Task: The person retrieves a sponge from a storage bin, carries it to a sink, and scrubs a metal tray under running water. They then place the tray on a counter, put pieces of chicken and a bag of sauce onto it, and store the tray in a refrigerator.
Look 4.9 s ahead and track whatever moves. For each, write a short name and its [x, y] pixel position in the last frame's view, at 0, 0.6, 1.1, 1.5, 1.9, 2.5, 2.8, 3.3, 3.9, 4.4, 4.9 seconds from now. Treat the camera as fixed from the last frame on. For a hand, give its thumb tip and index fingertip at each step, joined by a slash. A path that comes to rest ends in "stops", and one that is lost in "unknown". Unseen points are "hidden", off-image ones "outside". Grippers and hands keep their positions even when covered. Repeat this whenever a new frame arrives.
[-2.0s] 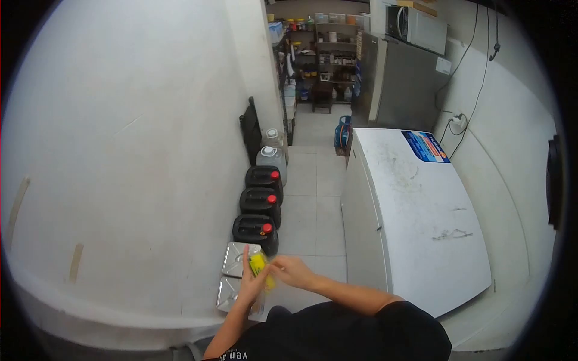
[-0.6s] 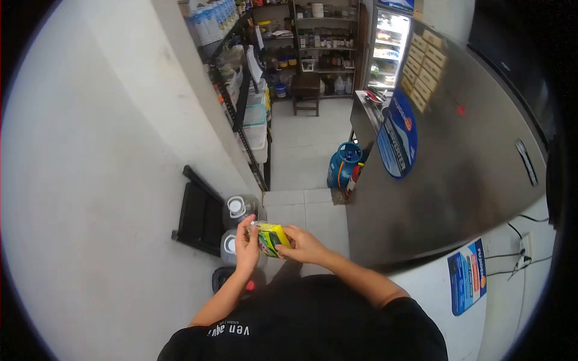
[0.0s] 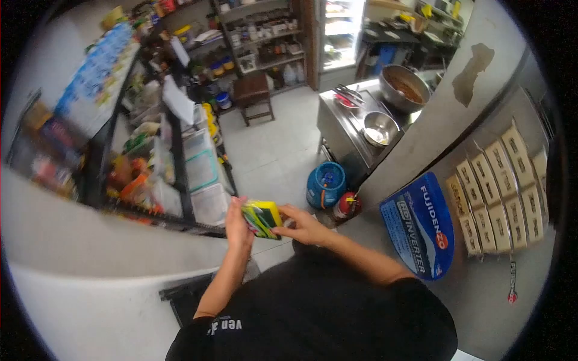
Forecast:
yellow and green sponge: [264, 219] [279, 85] [309, 112] [327, 100] [340, 111] [359, 129] [349, 119] [336, 86] [353, 50] [387, 42] [411, 42]
plastic sponge wrapper: [256, 219] [254, 112] [278, 82] [296, 65] [323, 77] [338, 90] [335, 86] [324, 56] [341, 36] [372, 33] [397, 38]
bowl with scissors, knife and red measuring cups: [349, 97] [349, 97] [349, 97] [349, 97] [349, 97] [349, 98] [348, 94] [339, 61] [357, 38] [386, 35] [409, 40]
steel mixing bowl: [381, 129] [381, 129] [381, 129] [381, 129] [381, 129] [379, 126] [375, 116] [350, 81] [352, 45] [384, 37] [409, 39]
left hand: [234, 196]/[244, 196] [245, 91]/[252, 96] [284, 73]/[279, 75] [306, 60]/[307, 60] [338, 74]/[337, 78] [350, 91]/[349, 94] [347, 86]/[347, 90] [337, 56]/[338, 60] [352, 36]/[352, 39] [381, 33]/[382, 36] [405, 38]/[404, 40]
right hand: [275, 230]/[271, 208] [290, 89]/[288, 76] [318, 104]/[311, 104] [339, 96]/[335, 96] [354, 108]/[348, 110] [369, 127]/[367, 127] [361, 117]/[359, 118] [346, 82]/[347, 87] [358, 47]/[356, 49] [389, 40]/[388, 41] [413, 40]/[413, 42]

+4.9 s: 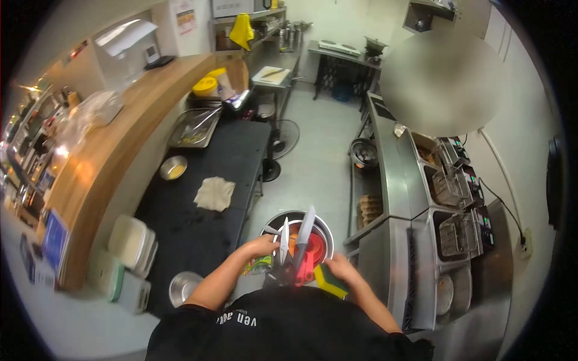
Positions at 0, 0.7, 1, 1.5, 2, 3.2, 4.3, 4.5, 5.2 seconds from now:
yellow and green sponge: [331, 282] [346, 132] [342, 107] [356, 85] [372, 85] [369, 72] [377, 87] stops
plastic sponge wrapper: [258, 265] [294, 134] [300, 107] [328, 73] [357, 74] hidden hidden hidden [377, 97]
bowl with scissors, knife and red measuring cups: [299, 245] [328, 114] [330, 91] [352, 79] [373, 82] [380, 81] [387, 91] stops
steel mixing bowl: [297, 244] [326, 113] [327, 93] [351, 77] [374, 80] [382, 81] [388, 92] stops
left hand: [280, 244]/[279, 245] [317, 107]/[312, 109] [318, 84]/[316, 87] [337, 57]/[338, 62] [359, 63]/[358, 64] [384, 91]/[385, 92] [405, 93]/[407, 93] [401, 94]/[404, 95] [398, 89]/[397, 91]
right hand: [324, 258]/[322, 256] [342, 119]/[339, 122] [339, 98]/[337, 101] [358, 81]/[356, 83] [376, 84]/[374, 85] [375, 76]/[374, 77] [384, 90]/[384, 93] [383, 91]/[382, 93] [384, 88]/[382, 88]

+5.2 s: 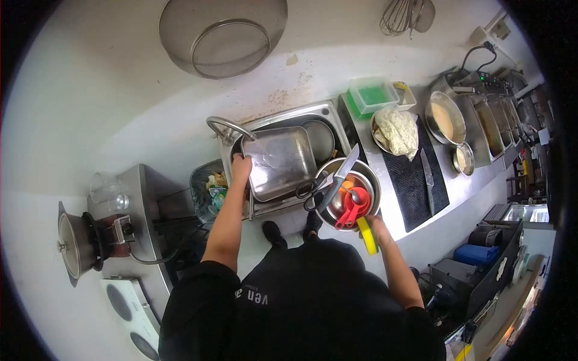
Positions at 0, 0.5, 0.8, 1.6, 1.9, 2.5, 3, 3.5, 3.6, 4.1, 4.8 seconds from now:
yellow and green sponge: [367, 236] [329, 193] [325, 185] [270, 155] [255, 145] [268, 141] [344, 101] [375, 96] [373, 88] [251, 217] hidden
bowl with scissors, knife and red measuring cups: [346, 198] [308, 164] [296, 161] [302, 158] stops
steel mixing bowl: [348, 193] [308, 160] [295, 158] [302, 154] stops
rectangular metal tray: [279, 162] [228, 183] [212, 195] [258, 182] [258, 172] [267, 169] [257, 172] [222, 191] [218, 197] [230, 177] [228, 184]
left hand: [248, 154]/[242, 154] [197, 168]/[191, 180] [176, 189]/[175, 198] [225, 173]/[225, 175] [239, 178]/[241, 174] [247, 175]/[244, 173] [228, 186]/[230, 183] [213, 203]/[195, 201] [207, 211]/[194, 208] [214, 200]/[206, 197] [210, 203]/[210, 203]
right hand: [367, 213]/[359, 216] [328, 172]/[323, 178] [315, 160]/[324, 163] [260, 150]/[267, 134] [259, 128]/[249, 132] [264, 132]/[274, 127] [348, 97]/[352, 93] [368, 88]/[369, 87] [364, 86]/[364, 84] [247, 207]/[247, 204] [246, 217]/[246, 208]

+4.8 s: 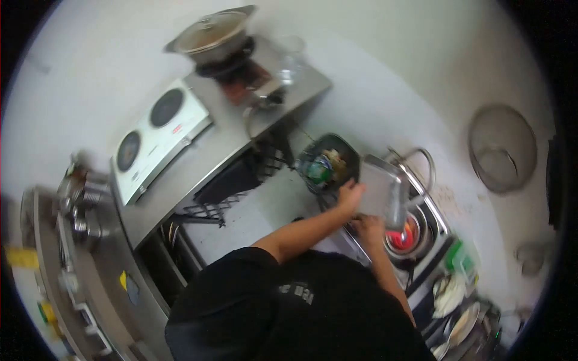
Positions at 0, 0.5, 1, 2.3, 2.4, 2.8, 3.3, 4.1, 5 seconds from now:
yellow and green sponge: hidden hidden [398, 246] [375, 237] [372, 239] [380, 227] [389, 213] [431, 236] [474, 259]
rectangular metal tray: [381, 192] [403, 206] [399, 213] [394, 209] [393, 208] [402, 199] [397, 207] [416, 228] [443, 233]
left hand: [362, 184]/[354, 180] [383, 193]/[387, 203] [393, 212]/[396, 217] [381, 204]/[382, 206] [378, 198]/[380, 200] [386, 200]/[391, 207] [381, 213]/[382, 204] [411, 183]/[398, 178] [449, 205]/[435, 217]
right hand: [363, 222]/[368, 217] [390, 243]/[399, 243] [407, 238]/[404, 245] [385, 236]/[389, 232] [376, 245]/[383, 235] [388, 236]/[395, 234] [390, 221]/[397, 209] [424, 240]/[428, 226] [479, 258]/[478, 257]

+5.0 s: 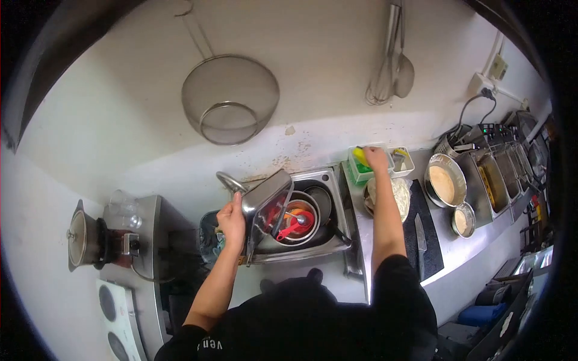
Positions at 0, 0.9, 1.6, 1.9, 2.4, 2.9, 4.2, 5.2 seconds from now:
yellow and green sponge: [360, 157] [275, 194] [249, 218] [246, 216] [289, 196] [253, 190] [204, 223] [291, 177]
rectangular metal tray: [265, 208] [252, 221] [248, 239] [249, 225] [255, 232] [260, 220] [263, 227] [253, 205]
left hand: [236, 193]/[240, 212] [235, 196]/[240, 216] [240, 204]/[250, 209] [231, 209]/[240, 220] [227, 221]/[221, 240] [231, 217]/[231, 228] [213, 215]/[227, 221] [193, 206]/[215, 200]
right hand: [362, 151]/[363, 150] [280, 191]/[281, 179] [253, 210]/[257, 196] [254, 210]/[257, 196] [290, 183]/[287, 180] [253, 185]/[253, 175] [208, 231]/[201, 215] [283, 180]/[288, 167]

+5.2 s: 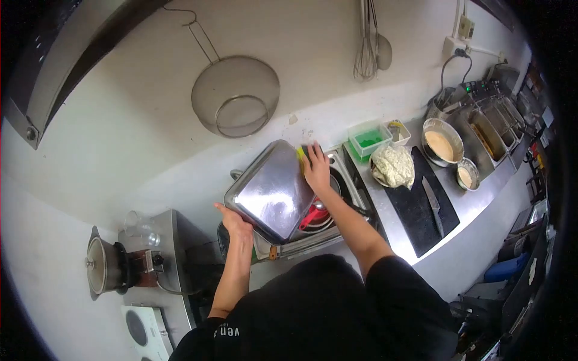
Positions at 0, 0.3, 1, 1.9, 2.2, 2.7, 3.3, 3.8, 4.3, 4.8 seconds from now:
yellow and green sponge: [303, 156] [290, 184] [315, 165] [260, 270] hidden hidden hidden [243, 244] [232, 257] [304, 215]
rectangular metal tray: [273, 190] [267, 185] [293, 220] [261, 235] [243, 238] [232, 220] [221, 233] [220, 242] [233, 242] [248, 229]
left hand: [216, 201]/[235, 194] [210, 200]/[230, 192] [254, 235]/[264, 233] [234, 246]/[239, 243] [211, 245]/[224, 241] [251, 236]/[248, 234] [218, 254]/[222, 250] [209, 266]/[199, 253] [215, 260]/[206, 242] [224, 250]/[220, 232]
right hand: [298, 160]/[300, 148] [295, 191]/[297, 178] [320, 154]/[316, 150] [265, 268]/[267, 259] [278, 250]/[279, 243] [256, 247]/[256, 241] [245, 262]/[244, 256] [239, 245]/[240, 237] [235, 257]/[242, 248] [307, 207]/[306, 202]

